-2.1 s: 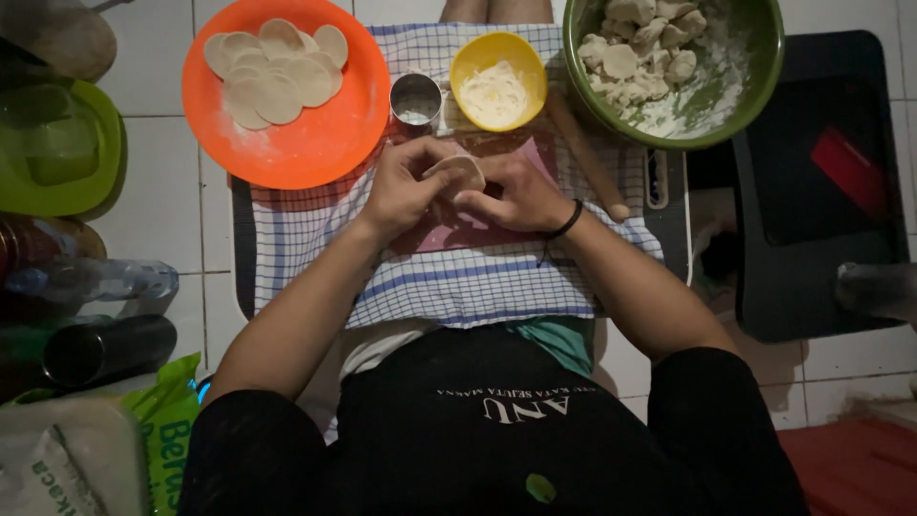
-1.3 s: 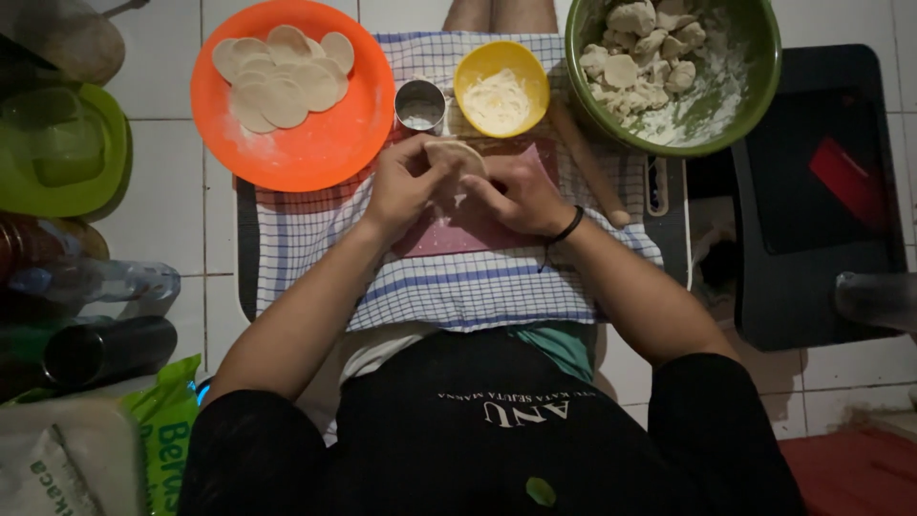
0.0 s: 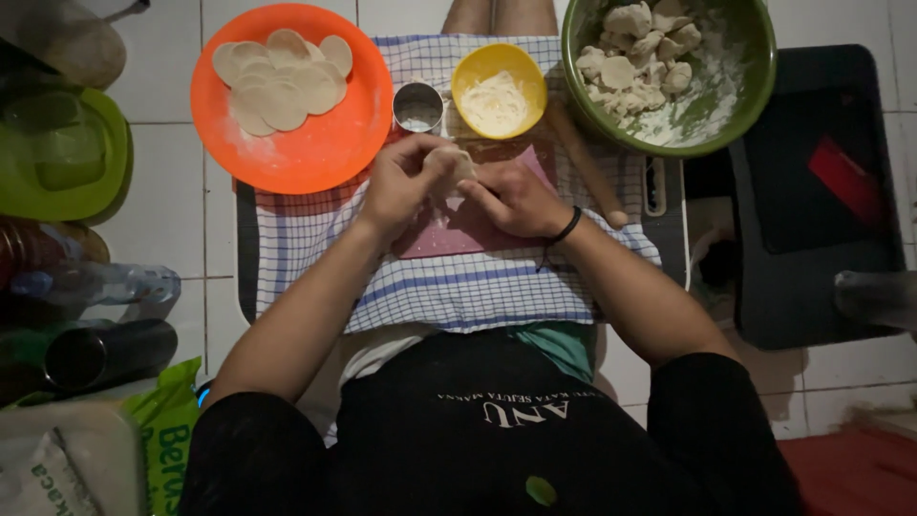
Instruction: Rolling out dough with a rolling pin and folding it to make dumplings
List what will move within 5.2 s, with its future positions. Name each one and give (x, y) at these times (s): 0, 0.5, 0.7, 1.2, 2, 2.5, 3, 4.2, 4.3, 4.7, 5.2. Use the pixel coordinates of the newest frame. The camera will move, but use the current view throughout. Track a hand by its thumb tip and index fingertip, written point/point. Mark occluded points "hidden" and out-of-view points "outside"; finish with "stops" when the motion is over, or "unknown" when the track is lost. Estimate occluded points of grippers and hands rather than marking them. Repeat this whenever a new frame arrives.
flat piece of dough: (450, 169) (455, 168) (449, 169) (464, 181) (473, 194) (472, 193) (474, 205) (435, 171) (440, 175) (485, 198) (475, 197)
left hand: (454, 158)/(456, 152) (458, 157)/(462, 152) (468, 171)/(463, 160) (458, 158)/(456, 153) (472, 186)/(475, 185) (474, 184)/(469, 183) (468, 193)/(468, 177) (426, 148)/(422, 148) (432, 149)/(428, 153) (484, 181)/(480, 149) (460, 227)/(472, 159)
right hand: (461, 187)/(480, 207) (459, 196)/(476, 198) (460, 189)/(478, 207) (485, 182)/(486, 191) (518, 120)/(510, 110) (497, 120)/(498, 124) (496, 122)/(487, 118) (490, 183)/(487, 177) (495, 184)/(486, 171) (510, 154)/(508, 144) (495, 185)/(486, 169)

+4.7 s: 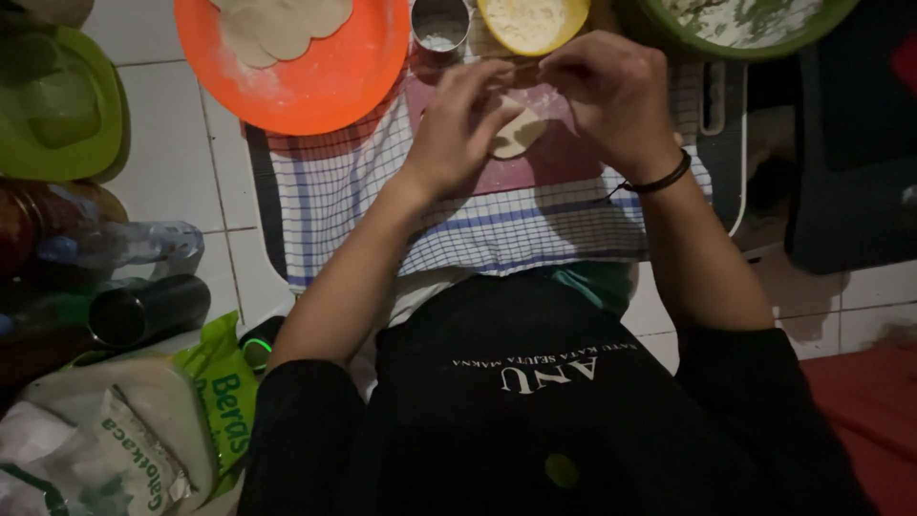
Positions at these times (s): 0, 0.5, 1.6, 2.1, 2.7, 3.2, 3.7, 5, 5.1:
flat piece of dough: (516, 130) (504, 130) (492, 137) (488, 135) (494, 131) (499, 136) (516, 137) stops
wooden rolling pin: (637, 86) (637, 86) (637, 86) (637, 86) (637, 86) (637, 86) (637, 86) (518, 168) (516, 161)
left hand: (515, 109)/(509, 68) (486, 163)/(500, 81) (484, 160)/(495, 81) (491, 165)/(487, 74) (488, 159)/(486, 73) (489, 164)/(489, 77) (494, 185)/(494, 92) (497, 195)/(480, 136) (498, 184)/(478, 126)
right hand: (547, 76)/(545, 63) (527, 117)/(516, 98) (507, 133)/(509, 128) (496, 197)/(506, 121) (494, 189)/(506, 111) (489, 202)/(511, 119) (534, 204)/(545, 160) (542, 187)/(555, 135) (534, 182)/(558, 124)

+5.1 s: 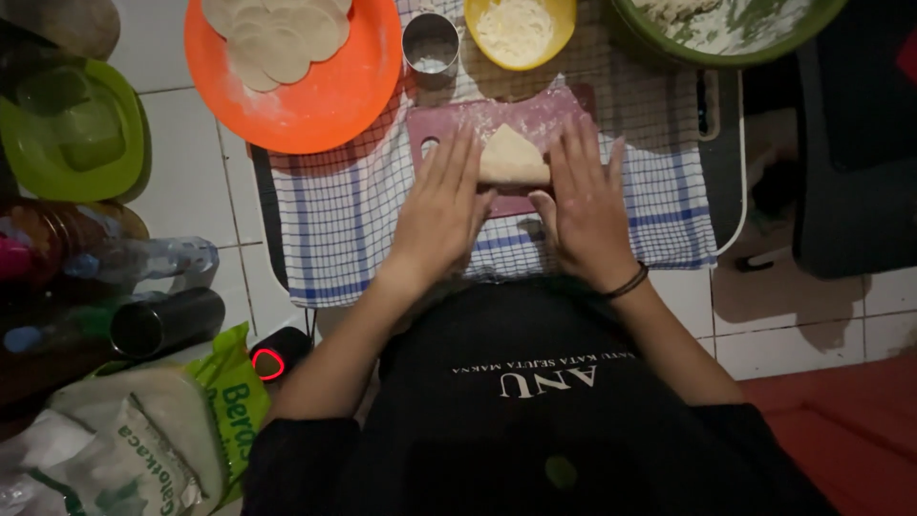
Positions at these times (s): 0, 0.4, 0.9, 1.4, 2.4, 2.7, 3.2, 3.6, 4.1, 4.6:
wooden rolling pin: (513, 172) (506, 142) (509, 134) (508, 128) (510, 144) (510, 123) (513, 137) (509, 141) (508, 139) (506, 160)
left hand: (496, 194)/(474, 139) (494, 141)/(468, 90) (495, 121)/(473, 76) (491, 107)/(472, 72) (505, 200)/(488, 146) (504, 167)/(485, 104) (498, 184)/(488, 132) (504, 162)/(472, 101) (498, 158)/(472, 96) (498, 199)/(475, 138)
right hand: (532, 192)/(554, 135) (525, 121)/(558, 73) (527, 101)/(557, 58) (529, 89)/(553, 45) (529, 187)/(536, 142) (513, 164)/(537, 104) (523, 181)/(540, 128) (509, 151)/(539, 86) (516, 155)/(542, 92) (510, 198)/(539, 133)

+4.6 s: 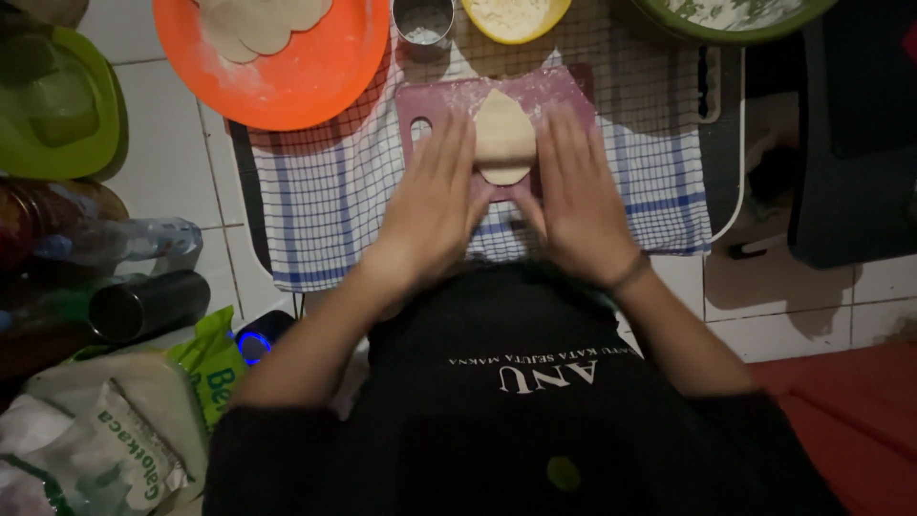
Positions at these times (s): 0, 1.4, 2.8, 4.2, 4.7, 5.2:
flat piece of dough: (503, 136) (503, 136) (522, 174) (527, 151) (515, 153) (515, 153)
wooden rolling pin: (504, 149) (510, 136) (601, 122) (575, 128) (519, 161) (524, 163)
left hand: (495, 191)/(472, 127) (502, 160)/(475, 93) (514, 157)/(508, 140) (500, 150)/(497, 142) (472, 162)/(469, 137) (478, 185)/(479, 158)
right hand: (508, 190)/(539, 122) (515, 154)/(552, 83) (609, 153)/(626, 133) (589, 154)/(603, 136) (551, 168)/(557, 147) (538, 44)/(525, 25)

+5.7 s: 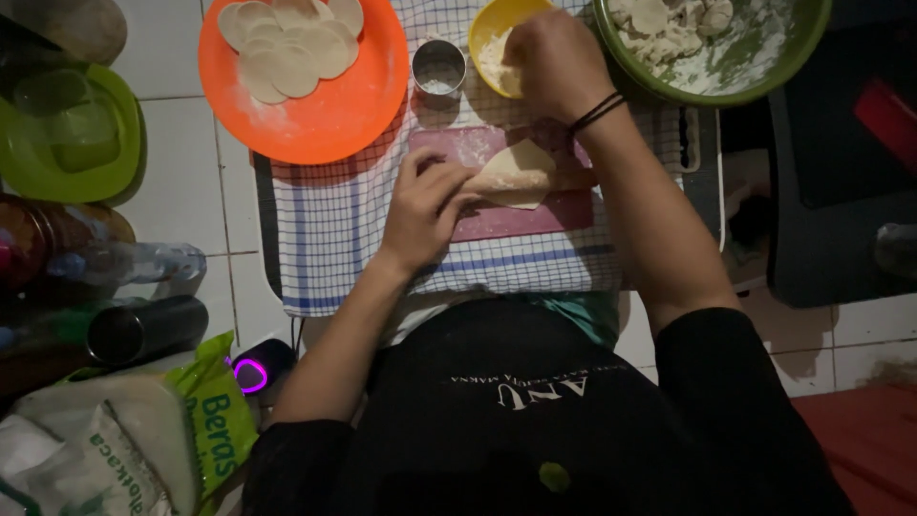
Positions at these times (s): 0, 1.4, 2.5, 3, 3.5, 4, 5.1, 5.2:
wooden rolling pin: (517, 181) (488, 154) (487, 144) (490, 145) (490, 142) (505, 159) (518, 161) (518, 158)
left hand: (465, 196)/(474, 170) (448, 181)/(447, 159) (450, 173)/(442, 157) (450, 174)/(442, 157) (450, 172)/(443, 156) (461, 183)/(454, 165) (502, 195)/(473, 133) (501, 184)/(475, 126)
right hand: (526, 63)/(515, 62) (527, 84)/(527, 83) (494, 242)/(499, 179) (490, 251)/(524, 193) (489, 247)/(516, 175) (526, 211)/(520, 179) (532, 195)/(564, 138) (532, 183)/(562, 132)

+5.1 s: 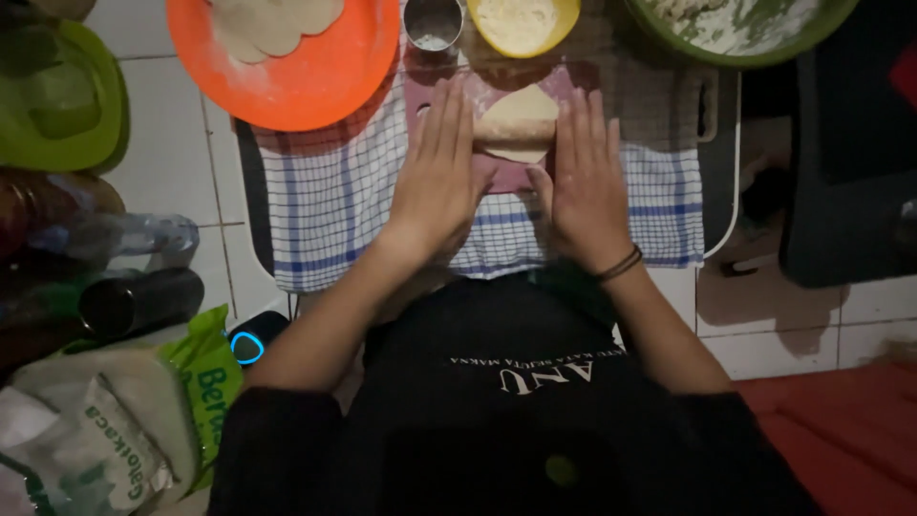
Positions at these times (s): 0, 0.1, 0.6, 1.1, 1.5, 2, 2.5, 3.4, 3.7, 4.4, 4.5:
wooden rolling pin: (513, 129) (514, 126) (509, 149) (510, 162) (511, 178) (508, 148) (508, 149) (513, 166) (515, 165) (514, 178) (520, 184)
left hand: (496, 166)/(464, 98) (495, 155)/(466, 90) (488, 172)/(460, 119) (497, 181)/(467, 116) (493, 215)/(470, 150) (492, 157)/(461, 97) (495, 162)/(465, 99) (487, 179)/(474, 153) (487, 172)/(480, 143) (495, 202)/(478, 134) (497, 223)/(477, 156)
right hand: (528, 166)/(563, 103) (529, 153)/(560, 97) (529, 176)/(554, 124) (523, 183)/(555, 124) (520, 219)/(556, 153) (514, 158)/(551, 96) (517, 159)/(550, 98) (539, 174)/(543, 151) (544, 180)/(553, 149) (548, 164)/(580, 109) (543, 186)/(581, 134)

